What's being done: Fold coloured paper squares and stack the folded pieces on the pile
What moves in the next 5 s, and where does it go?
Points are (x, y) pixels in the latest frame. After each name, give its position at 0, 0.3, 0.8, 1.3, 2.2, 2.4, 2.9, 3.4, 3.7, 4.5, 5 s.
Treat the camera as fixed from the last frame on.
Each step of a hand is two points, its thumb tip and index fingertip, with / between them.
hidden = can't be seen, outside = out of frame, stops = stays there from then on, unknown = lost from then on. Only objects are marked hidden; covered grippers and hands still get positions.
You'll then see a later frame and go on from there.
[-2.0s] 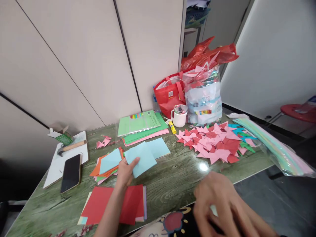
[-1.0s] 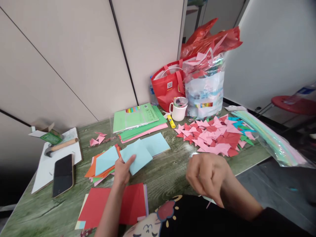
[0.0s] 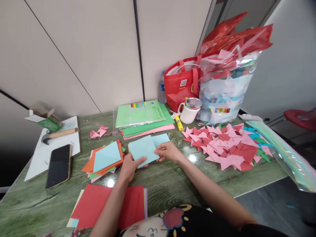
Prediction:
light blue paper sheet: (144, 151) (144, 151) (145, 151) (144, 152) (146, 153) (146, 153) (146, 154) (147, 157) (147, 158) (147, 156) (148, 154)
left hand: (146, 157)/(144, 152) (147, 158)/(145, 153) (146, 158)/(146, 154) (147, 159)/(146, 154) (148, 160)/(147, 156) (148, 160)/(147, 156) (143, 156)/(144, 154) (138, 153)/(139, 153) (137, 152)/(138, 153) (137, 152)/(138, 159) (140, 153)/(140, 162)

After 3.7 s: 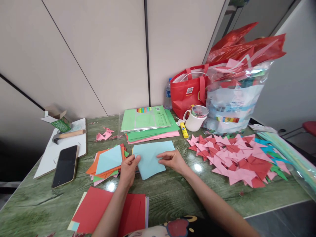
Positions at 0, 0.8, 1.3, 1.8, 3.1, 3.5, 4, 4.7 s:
light blue paper sheet: (151, 164) (151, 163) (152, 160) (152, 159) (154, 155) (153, 156) (151, 160) (159, 184)
left hand: (141, 157)/(142, 159) (141, 157)/(142, 165) (144, 159)/(144, 168) (145, 160)/(146, 168) (148, 162)/(150, 166) (149, 162)/(152, 163) (143, 159)/(146, 165) (156, 172)/(146, 179)
right hand: (159, 162)/(157, 158) (160, 161)/(158, 156) (161, 160)/(159, 154) (161, 159)/(160, 152) (162, 157)/(161, 150) (162, 158)/(160, 151) (160, 161)/(158, 154) (155, 169)/(152, 170)

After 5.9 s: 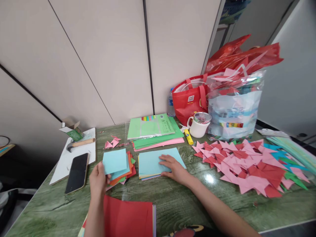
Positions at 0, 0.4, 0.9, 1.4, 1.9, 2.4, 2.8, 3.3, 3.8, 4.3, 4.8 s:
light blue paper sheet: (157, 163) (157, 163) (157, 161) (158, 160) (166, 162) (157, 176) stops
left hand: (103, 163)/(107, 163) (128, 162)/(125, 160) (142, 166)/(139, 162) (158, 175)/(159, 161) (155, 170)/(152, 158) (154, 172)/(148, 157) (153, 169)/(146, 156) (154, 169)/(145, 156) (154, 169)/(144, 156) (152, 168)/(146, 157) (153, 169)/(148, 161)
right hand: (162, 176)/(158, 163) (162, 176)/(158, 164) (161, 176)/(158, 164) (160, 175)/(159, 162) (165, 161)/(166, 163) (161, 171)/(160, 173) (163, 164)/(166, 167) (161, 169)/(163, 159) (162, 165)/(166, 167) (162, 166)/(165, 165) (163, 167)/(164, 166)

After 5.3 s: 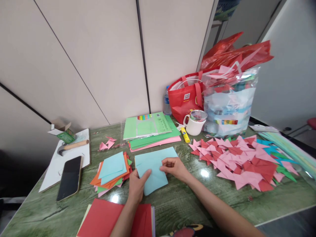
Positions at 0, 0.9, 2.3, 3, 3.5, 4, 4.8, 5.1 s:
left hand: (151, 171)/(149, 167) (152, 172)/(150, 168) (147, 169)/(148, 172) (155, 177)/(154, 169) stops
right hand: (160, 169)/(162, 168) (160, 167)/(163, 168) (163, 166)/(164, 167) (163, 164)/(164, 165) stops

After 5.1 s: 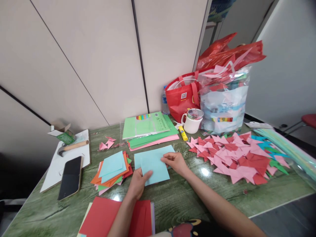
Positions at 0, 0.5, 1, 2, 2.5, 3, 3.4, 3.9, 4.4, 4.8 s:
light blue paper sheet: (155, 169) (153, 168) (154, 168) (155, 167) (155, 168) (155, 171) (155, 171) (154, 170) (154, 163) (155, 160)
left hand: (154, 172)/(155, 168) (152, 170)/(153, 167) (152, 170)/(154, 167) (149, 168)/(151, 170) (145, 166)/(146, 171) (142, 164)/(144, 170) (141, 164)/(144, 168) (139, 163)/(140, 174) (149, 166)/(153, 171) (150, 166)/(152, 172)
right hand: (161, 160)/(162, 159) (161, 163)/(161, 158) (161, 165)/(163, 162) (161, 165)/(169, 166) (162, 165)/(170, 166) (161, 168)/(169, 168) (161, 168)/(168, 169) (161, 167)/(168, 168) (162, 162)/(167, 164) (163, 160)/(168, 162)

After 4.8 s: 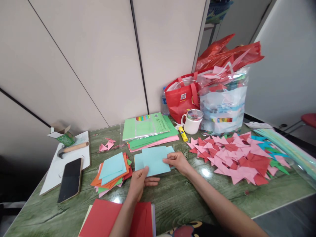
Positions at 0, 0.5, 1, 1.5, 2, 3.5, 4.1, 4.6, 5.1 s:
light blue paper sheet: (156, 161) (155, 163) (158, 171) (161, 186) (162, 184) (112, 163) stops
light blue paper sheet: (169, 149) (169, 149) (169, 149) (169, 149) (169, 149) (169, 149) (157, 154) (148, 170) (153, 166)
left hand: (150, 168)/(152, 173) (148, 167)/(150, 171) (149, 169)/(150, 175) (155, 174)/(158, 178) (152, 176)/(157, 178) (105, 173)/(95, 171) (144, 165)/(147, 165) (140, 164)/(140, 155) (146, 166)/(139, 156)
right hand: (163, 161)/(168, 163) (163, 162)/(168, 165) (162, 167)/(160, 155) (161, 174)/(157, 166) (163, 173)/(161, 174) (159, 176)/(155, 165) (162, 163)/(159, 162) (156, 184)/(154, 181) (161, 161)/(159, 161)

